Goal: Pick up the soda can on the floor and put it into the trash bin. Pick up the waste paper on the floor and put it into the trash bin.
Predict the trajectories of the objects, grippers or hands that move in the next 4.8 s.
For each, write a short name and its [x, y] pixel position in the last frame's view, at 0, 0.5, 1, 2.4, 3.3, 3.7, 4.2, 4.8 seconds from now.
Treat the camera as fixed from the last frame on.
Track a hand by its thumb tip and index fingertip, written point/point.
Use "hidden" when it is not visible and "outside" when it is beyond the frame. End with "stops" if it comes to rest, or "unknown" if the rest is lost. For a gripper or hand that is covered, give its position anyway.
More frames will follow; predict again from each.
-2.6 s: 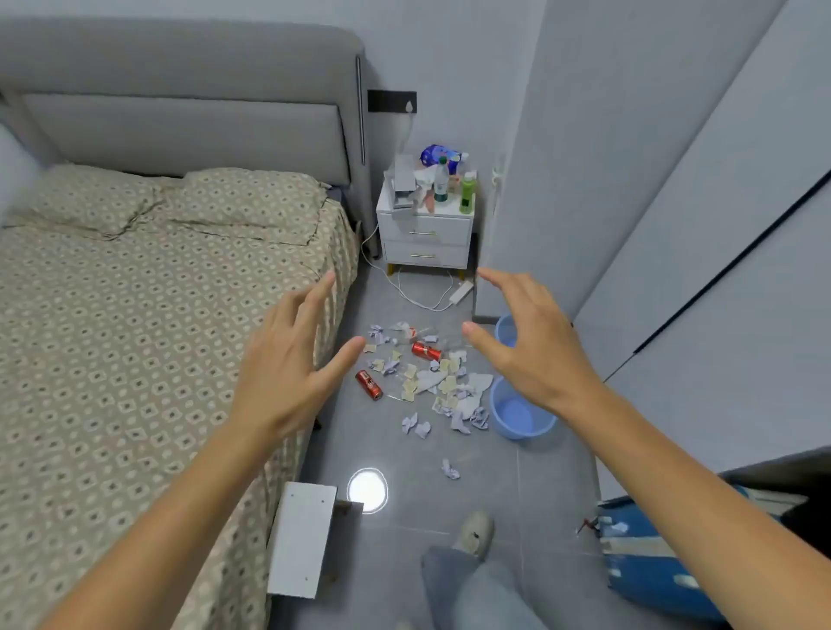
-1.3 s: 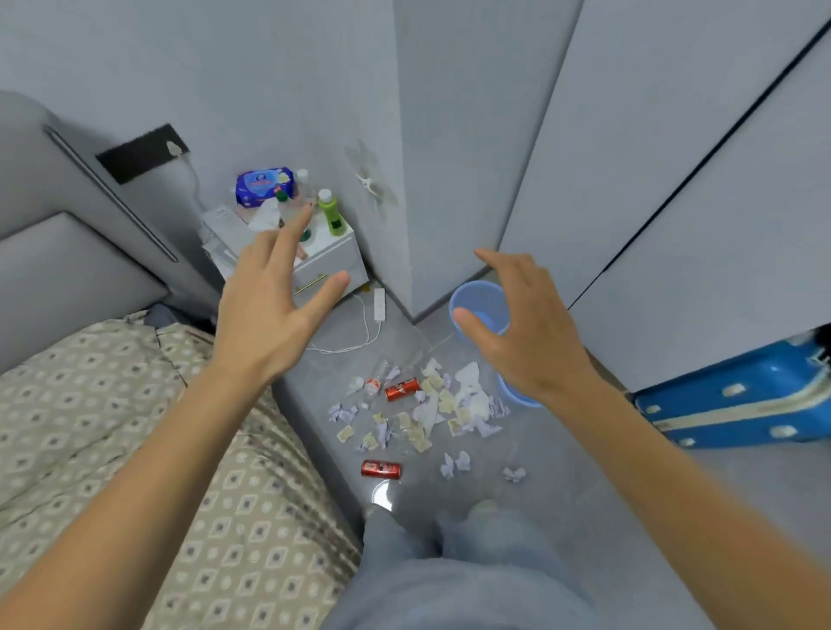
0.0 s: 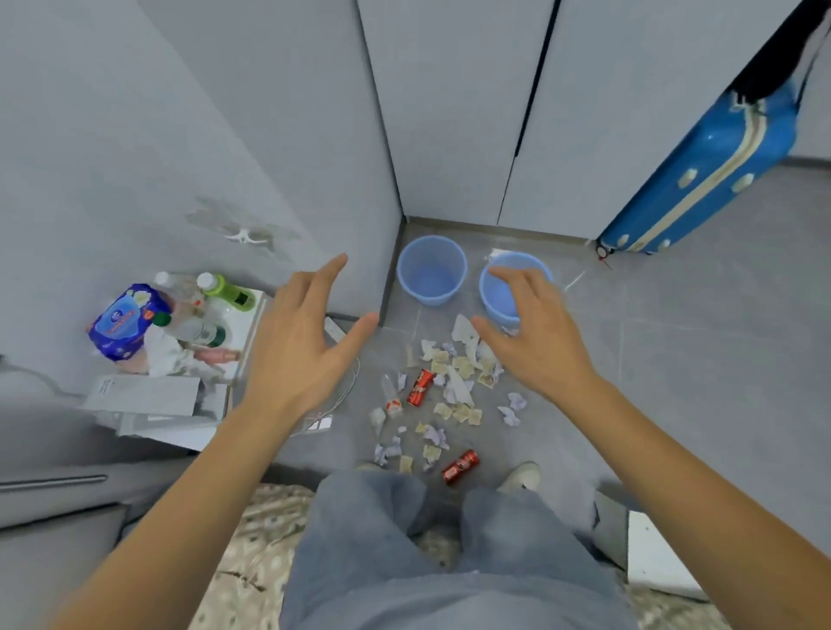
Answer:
red soda can: [421, 387] [421, 387] [421, 387] [406, 273] [424, 284] stops
red soda can: [460, 466] [460, 466] [460, 466] [442, 273] [443, 283] [435, 281] stops
crumpled paper ball: [559, 373] [559, 373] [559, 373] [559, 373] [559, 373] [559, 373] [559, 373] [543, 375]
left hand: [368, 311]/[339, 255] [443, 345]/[440, 316] [428, 386]/[425, 369] [412, 277]/[402, 264] [420, 290]/[418, 277] [436, 331]/[434, 322] [500, 357]/[497, 342] [484, 354]/[495, 342]
right hand: [477, 317]/[494, 269] [474, 387]/[491, 375] [452, 460]/[477, 462] [426, 282]/[440, 267] [440, 289]/[446, 282] [469, 358]/[469, 356] [534, 381]/[543, 373] [542, 385]/[541, 372]

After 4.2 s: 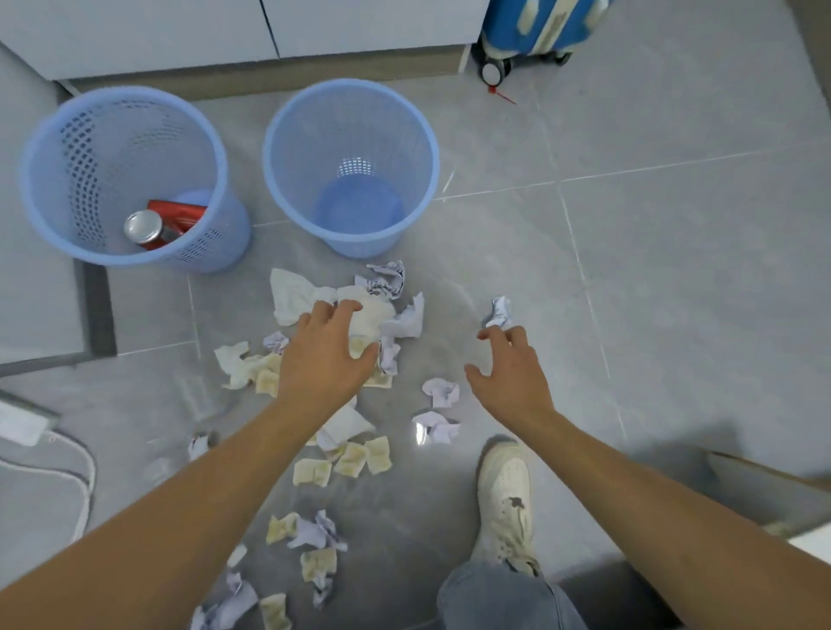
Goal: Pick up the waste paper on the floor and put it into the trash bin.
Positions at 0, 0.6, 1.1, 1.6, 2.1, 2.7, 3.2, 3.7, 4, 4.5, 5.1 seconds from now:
crumpled paper ball: [499, 313] [470, 326] [450, 323] [436, 313] [397, 136] [362, 208] [362, 208] [362, 208] [362, 208] [362, 208] hidden
white tissue: [296, 294] [296, 294] [296, 294] [302, 297] [306, 81] [334, 200] [334, 200] [334, 200] [334, 200] [334, 200] hidden
cream white tissue: [369, 312] [369, 312] [369, 312] [369, 312] [369, 312] [369, 312] [369, 312] [355, 324] [356, 326] [320, 285] [336, 197]
crumpled printed paper bunch: [384, 279] [384, 279] [384, 279] [384, 279] [384, 279] [384, 279] [384, 279] [362, 284] [369, 302] [409, 330] [369, 140]
left hand: [374, 343]/[357, 308] [353, 333]/[367, 301] [341, 322]/[331, 280] [292, 332]/[310, 326] [277, 85]/[299, 72] [331, 252]/[340, 241] [336, 344]/[323, 296] [343, 342]/[341, 316] [330, 338]/[336, 334] [297, 303]/[293, 302] [342, 136]/[318, 116]
right hand: [468, 363]/[480, 337] [477, 349]/[468, 326] [456, 336]/[443, 313] [431, 320]/[419, 294] [383, 144]/[378, 101] [414, 274]/[406, 258] [376, 355]/[382, 294] [370, 332]/[362, 290] [372, 333]/[374, 295] [406, 339]/[414, 332] [337, 151]/[373, 122]

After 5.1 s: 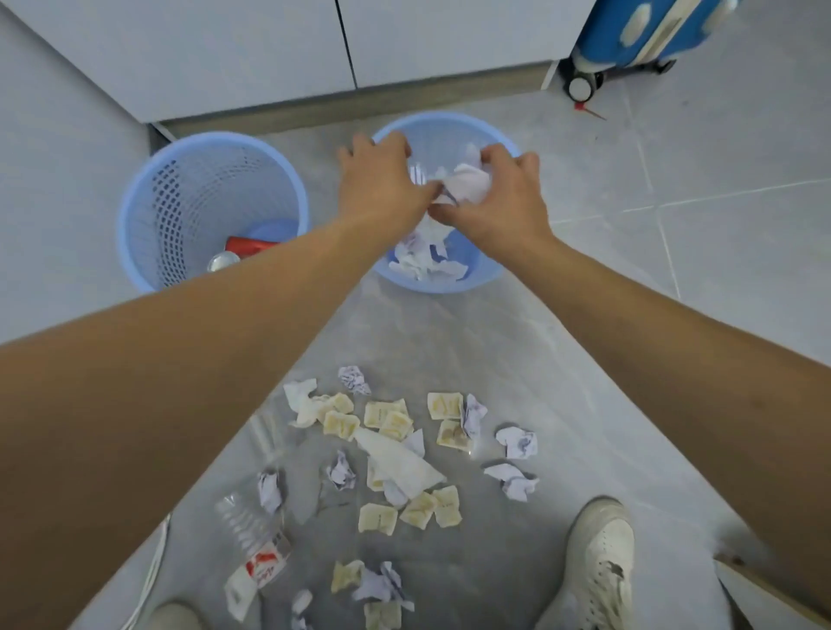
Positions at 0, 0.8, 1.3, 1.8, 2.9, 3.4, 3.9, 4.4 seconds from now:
crumpled printed paper bunch: [465, 184] [431, 290] hidden hidden hidden hidden hidden hidden
crumpled paper scrap: [474, 416] [474, 416] [474, 416] [473, 416] [411, 360] hidden hidden hidden
pair of crumpled papers: [514, 462] [514, 462] [514, 462] [512, 465] [505, 359] [449, 261] hidden hidden
tissue with yellow paper scraps: [318, 408] [318, 408] [318, 408] [318, 408] [318, 408] [318, 408] [344, 412] [350, 420]
long white tissue: [399, 462] [399, 462] [399, 462] [399, 462] [399, 462] [399, 462] [399, 462] [385, 473]
left hand: [435, 181]/[408, 159] [402, 389]/[390, 361] [416, 454]/[409, 426] [465, 476]/[474, 419] [413, 402]/[422, 404] [423, 242]/[442, 198] [342, 431]/[334, 392] [334, 438]/[329, 418]
right hand: [432, 200]/[470, 164] [509, 468]/[515, 444] [490, 517]/[491, 492] [500, 504]/[511, 456] [487, 363]/[491, 356] [463, 251]/[477, 189] [385, 514]/[391, 464] [397, 506]/[390, 482]

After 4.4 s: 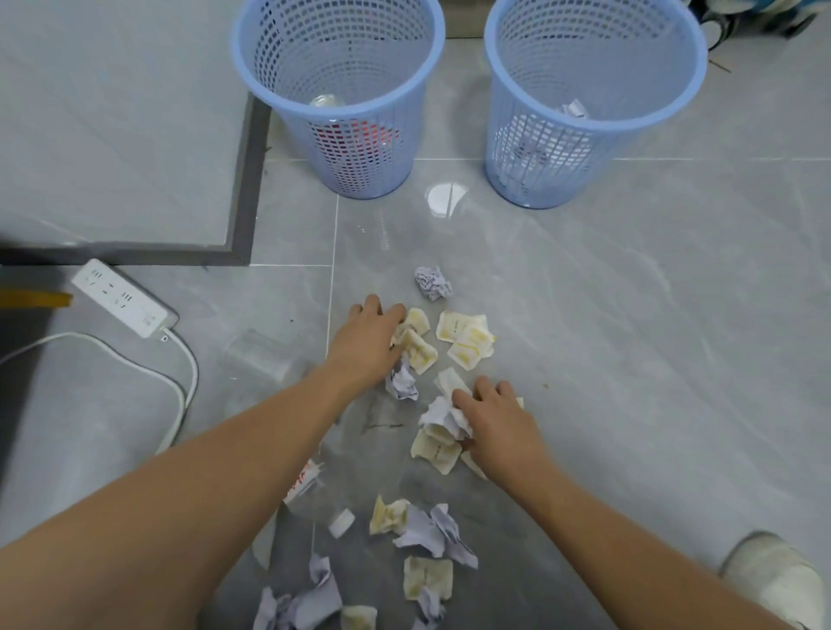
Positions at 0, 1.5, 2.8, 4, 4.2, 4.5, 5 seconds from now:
long white tissue: [448, 404] [665, 5] hidden hidden hidden hidden hidden
yellow paper squares with clear wrapper: [509, 450] [509, 450] [509, 450] [509, 450] [486, 452] [503, 448] [518, 418]
yellow stained paper squares: [465, 338] [465, 338] [465, 338] [470, 352] [471, 359] [488, 359] [571, 267]
left hand: [401, 342]/[397, 320] outside unknown
right hand: [465, 437]/[460, 405] [719, 39]/[729, 9] unknown

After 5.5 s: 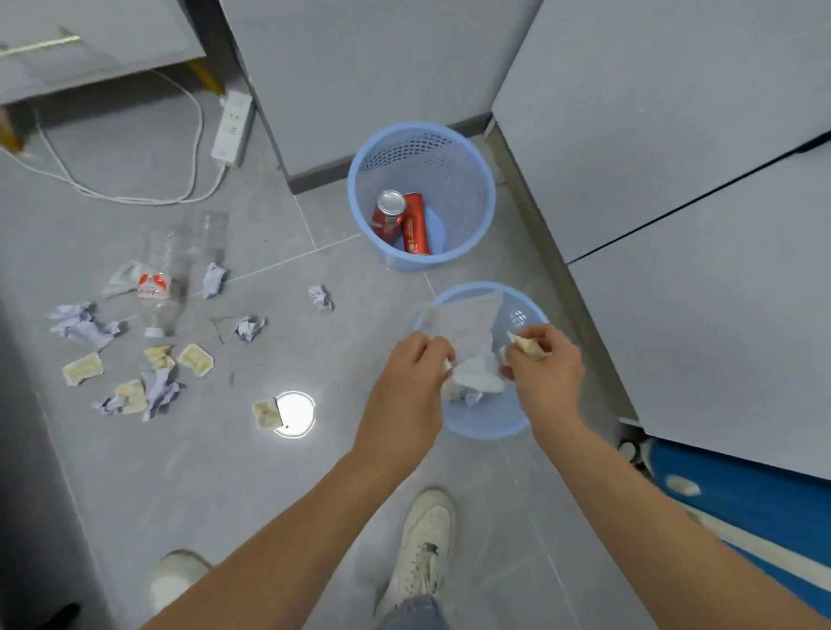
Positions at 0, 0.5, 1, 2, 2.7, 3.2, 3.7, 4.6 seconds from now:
yellow paper squares with clear wrapper: [462, 335] [435, 358] hidden hidden hidden hidden hidden hidden
yellow stained paper squares: [526, 346] [471, 377] hidden hidden hidden hidden hidden hidden
bunch of white and yellow paper: [147, 387] [147, 387] [147, 387] [150, 378] [290, 390] [431, 336] hidden hidden
crumpled paper ball: [249, 327] [249, 327] [249, 327] [240, 367] [399, 369] [512, 350] hidden hidden
yellow stained paper square: [266, 413] [266, 413] [266, 413] [266, 413] [266, 413] [266, 413] [266, 413] [235, 415]
crumpled printed paper ball: [319, 297] [319, 297] [319, 297] [319, 297] [319, 297] [319, 297] [319, 297] [300, 337]
left hand: [434, 379]/[449, 368] [423, 356]/[419, 331] [124, 412]/[102, 391] [153, 398]/[156, 381] [308, 396]/[295, 393] [493, 370]/[491, 337] [294, 455]/[289, 427] [241, 431]/[247, 411]
right hand: [515, 352]/[517, 341] [488, 368]/[486, 339] [195, 384]/[208, 342] [223, 374]/[213, 370] [362, 367]/[358, 359] [513, 336]/[527, 325] [338, 369]/[335, 355] [293, 341]/[291, 337]

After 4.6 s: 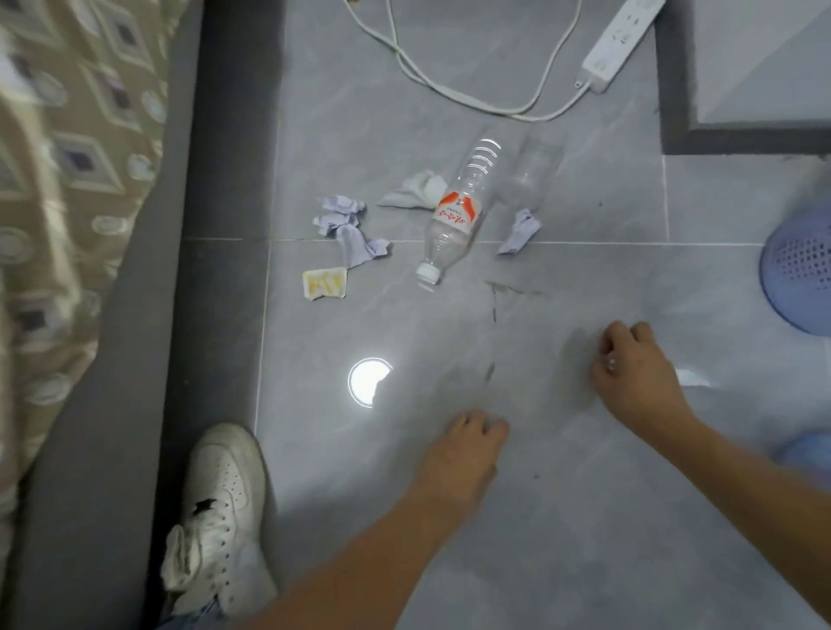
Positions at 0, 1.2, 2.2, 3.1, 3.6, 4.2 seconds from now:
yellow stained paper square: [325, 282] [386, 326] outside hidden hidden hidden
crumpled paper scrap: [519, 230] [570, 339] outside hidden hidden hidden
crumpled lavender-white paper bunch: [349, 229] [349, 229] [349, 229] [349, 229] [376, 234] [318, 207]
small white tissue: [415, 191] [415, 191] [415, 191] [407, 202] [402, 208] [416, 260]
left hand: [483, 457]/[495, 430] [389, 327]/[378, 340] outside [391, 264]/[359, 188] [378, 272]/[382, 234] [327, 235]/[323, 236]
right hand: [602, 362]/[608, 357] [567, 349]/[571, 329] outside [376, 222]/[364, 170] [431, 223]/[418, 200] [435, 263]/[427, 264]

